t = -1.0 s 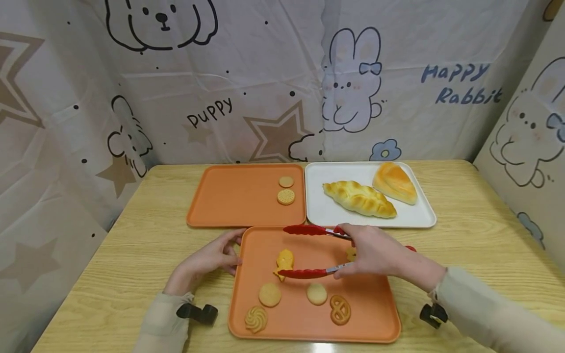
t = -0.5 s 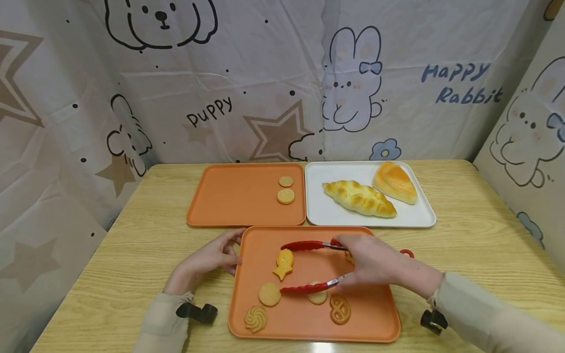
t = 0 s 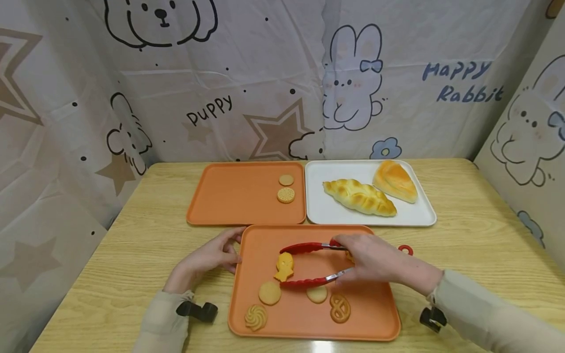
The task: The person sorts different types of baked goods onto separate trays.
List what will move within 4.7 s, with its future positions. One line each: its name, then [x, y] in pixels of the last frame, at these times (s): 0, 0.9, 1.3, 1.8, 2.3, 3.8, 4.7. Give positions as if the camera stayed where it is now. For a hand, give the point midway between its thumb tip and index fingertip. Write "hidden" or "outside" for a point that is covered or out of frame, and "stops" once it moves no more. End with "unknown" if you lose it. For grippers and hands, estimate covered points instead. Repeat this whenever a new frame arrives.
red kitchen tongs: [330, 263] [328, 243] [320, 225] [319, 215] [317, 217] [323, 248] [321, 274]
yellow fish-shaped cookie: [284, 267] [284, 244] [280, 220] [283, 205] [276, 210] stops
right hand: [330, 261] [329, 242] [323, 228] [321, 216] [319, 221] [326, 250] [324, 272]

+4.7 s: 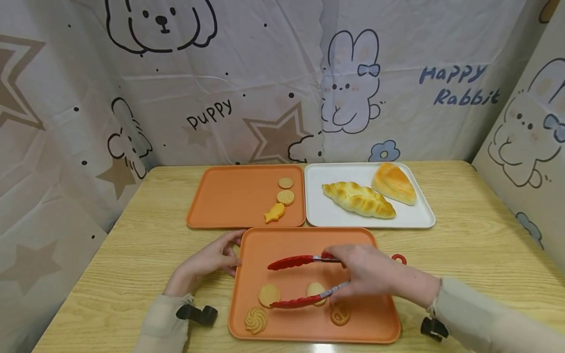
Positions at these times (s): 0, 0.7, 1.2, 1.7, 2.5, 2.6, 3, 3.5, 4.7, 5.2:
red kitchen tongs: [320, 277] [316, 282] [316, 281] [318, 265] [313, 230] [312, 227] [305, 215] [297, 201] [297, 186] [303, 188]
round golden cracker: [269, 295] [269, 295] [270, 296] [272, 275] [269, 234] [268, 230] [266, 215] [263, 199] [270, 183] [270, 183]
right hand: [324, 275] [318, 280] [318, 279] [320, 262] [315, 229] [314, 227] [308, 216] [302, 205] [301, 192] [308, 192]

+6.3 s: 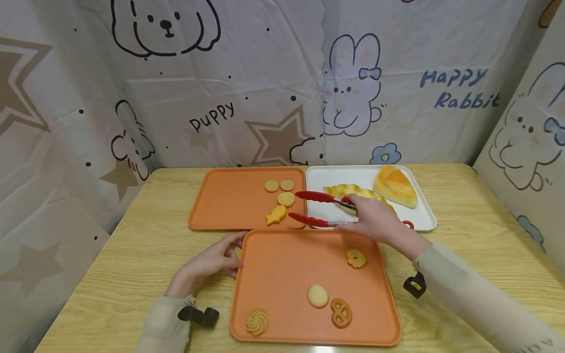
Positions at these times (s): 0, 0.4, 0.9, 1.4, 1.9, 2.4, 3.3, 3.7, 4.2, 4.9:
red kitchen tongs: [334, 212] [345, 219] [361, 231] [376, 242] [395, 255] [404, 258] [381, 249] [359, 239] [335, 223] [308, 211]
flower-shaped cookie with center hole: [356, 258] [356, 258] [356, 258] [356, 258] [356, 258] [355, 257] [334, 248] [314, 239] [296, 222] [273, 207]
right hand: [337, 215] [347, 223] [364, 237] [377, 246] [396, 253] [404, 257] [381, 252] [360, 241] [338, 227] [311, 214]

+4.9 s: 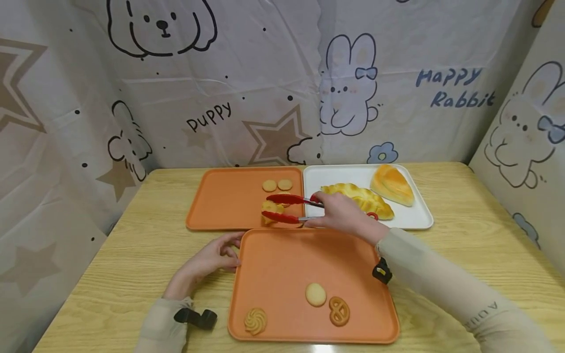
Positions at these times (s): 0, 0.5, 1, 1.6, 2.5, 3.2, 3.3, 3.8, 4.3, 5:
red kitchen tongs: [305, 210] [296, 201] [295, 200] [307, 207] [348, 235] [364, 262] [365, 265] [367, 283] [363, 283] [353, 258]
pale oval cookie: [315, 294] [315, 294] [315, 294] [315, 294] [315, 294] [315, 294] [315, 294] [315, 294] [313, 292] [304, 275]
right hand: [308, 213] [298, 206] [297, 204] [310, 211] [349, 239] [364, 263] [366, 266] [367, 282] [363, 282] [354, 259]

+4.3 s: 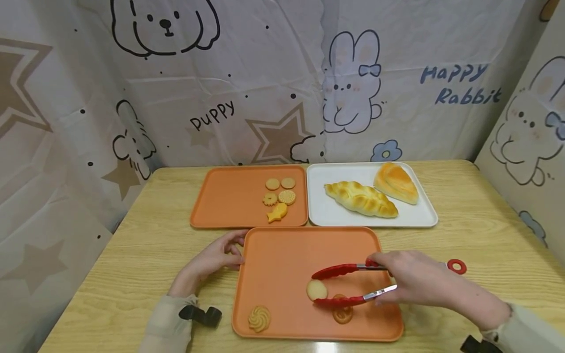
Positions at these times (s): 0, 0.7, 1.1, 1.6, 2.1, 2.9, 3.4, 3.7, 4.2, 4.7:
red kitchen tongs: [367, 281] [357, 256] [355, 264] [348, 249] [331, 224] [297, 210] [288, 207] [288, 206] [295, 210] [308, 222]
pale oval cookie: [317, 290] [308, 273] [308, 273] [302, 255] [287, 229] [260, 213] [253, 209] stops
right hand: [367, 280] [358, 257] [357, 264] [350, 248] [333, 225] [300, 211] [290, 205] [290, 207] [298, 211] [311, 223]

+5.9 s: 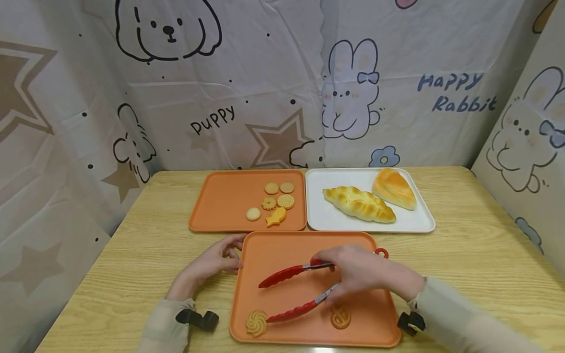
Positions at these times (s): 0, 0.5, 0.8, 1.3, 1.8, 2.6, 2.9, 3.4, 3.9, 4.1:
red kitchen tongs: [315, 282] [303, 290] [301, 291] [302, 276] [302, 259] [299, 233] [296, 230] [289, 214] [286, 202] [285, 202]
swirl butter cookie: [256, 324] [256, 324] [255, 318] [258, 298] [260, 275] [259, 240] [256, 235] [253, 215] [255, 201] [255, 199]
right hand: [317, 279] [303, 289] [302, 290] [304, 275] [305, 257] [302, 232] [298, 229] [292, 216] [288, 204] [286, 203]

